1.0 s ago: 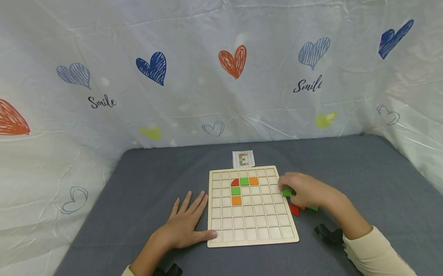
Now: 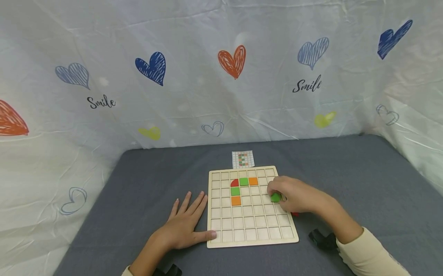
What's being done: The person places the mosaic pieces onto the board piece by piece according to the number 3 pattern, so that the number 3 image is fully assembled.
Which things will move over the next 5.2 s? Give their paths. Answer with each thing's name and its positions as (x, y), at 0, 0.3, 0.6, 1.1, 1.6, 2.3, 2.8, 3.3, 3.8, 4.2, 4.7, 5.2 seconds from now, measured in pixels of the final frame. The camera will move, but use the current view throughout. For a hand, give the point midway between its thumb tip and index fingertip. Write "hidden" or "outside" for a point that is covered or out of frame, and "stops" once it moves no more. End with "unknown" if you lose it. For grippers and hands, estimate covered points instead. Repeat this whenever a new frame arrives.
green square tile: (276, 197) (271, 198) (265, 198) (260, 199) (257, 199) (247, 200) stops
green square tile: hidden hidden hidden (312, 195) (312, 195) (312, 195) (312, 195) (312, 195) (312, 194) (312, 195) (310, 192) (299, 197)
right hand: (277, 200) (272, 199) (266, 199) (262, 200) (258, 201) (251, 201) (251, 212) (283, 213) (313, 195) (315, 197) (314, 195) (299, 202)

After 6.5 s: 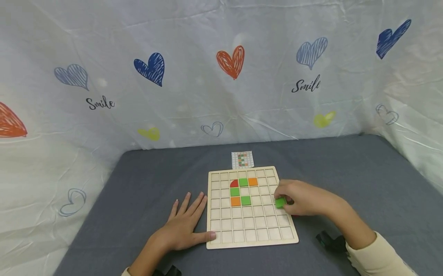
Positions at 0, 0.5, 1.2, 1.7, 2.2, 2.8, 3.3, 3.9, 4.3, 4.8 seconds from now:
green square tile: (280, 202) (269, 205) (255, 209) (248, 210) (238, 213) stops
right hand: (280, 205) (269, 206) (253, 211) (246, 212) (240, 214) (239, 215) (239, 220) (253, 231) (290, 214) (293, 208)

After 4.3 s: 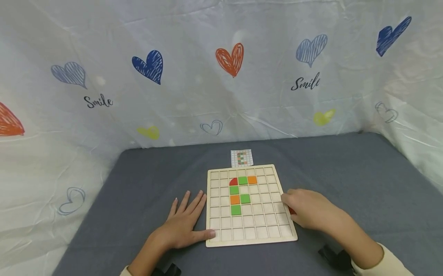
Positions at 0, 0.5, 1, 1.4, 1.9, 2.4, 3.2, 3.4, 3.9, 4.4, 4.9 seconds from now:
red quarter-circle tile: (291, 210) (292, 206) (286, 207) (272, 212) (251, 219) (246, 221) (235, 222) stops
right hand: (289, 212) (293, 206) (287, 210) (270, 215) (252, 222) (244, 223) (235, 226) (233, 226) (236, 228) (257, 226) (299, 206)

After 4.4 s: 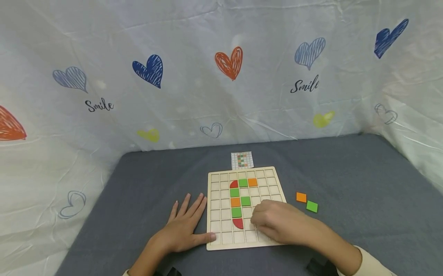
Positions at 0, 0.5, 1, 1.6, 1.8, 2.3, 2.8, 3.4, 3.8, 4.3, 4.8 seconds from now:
green square tile: (312, 207) (312, 207) (310, 208) (294, 213) (289, 215) (282, 219) (275, 222) (261, 222) (251, 224) stops
right hand: (257, 229) (300, 208) (309, 209) (292, 216) (287, 218) (279, 221) (271, 224) (258, 225) (249, 228) (249, 229) (280, 208)

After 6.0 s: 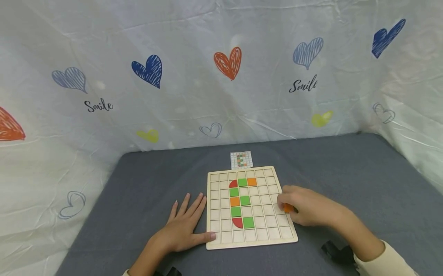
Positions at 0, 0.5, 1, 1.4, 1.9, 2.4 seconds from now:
orange square tile: (289, 208) (280, 219) (272, 222) (263, 225) (258, 223) (258, 222)
right hand: (289, 212) (280, 222) (270, 224) (260, 227) stops

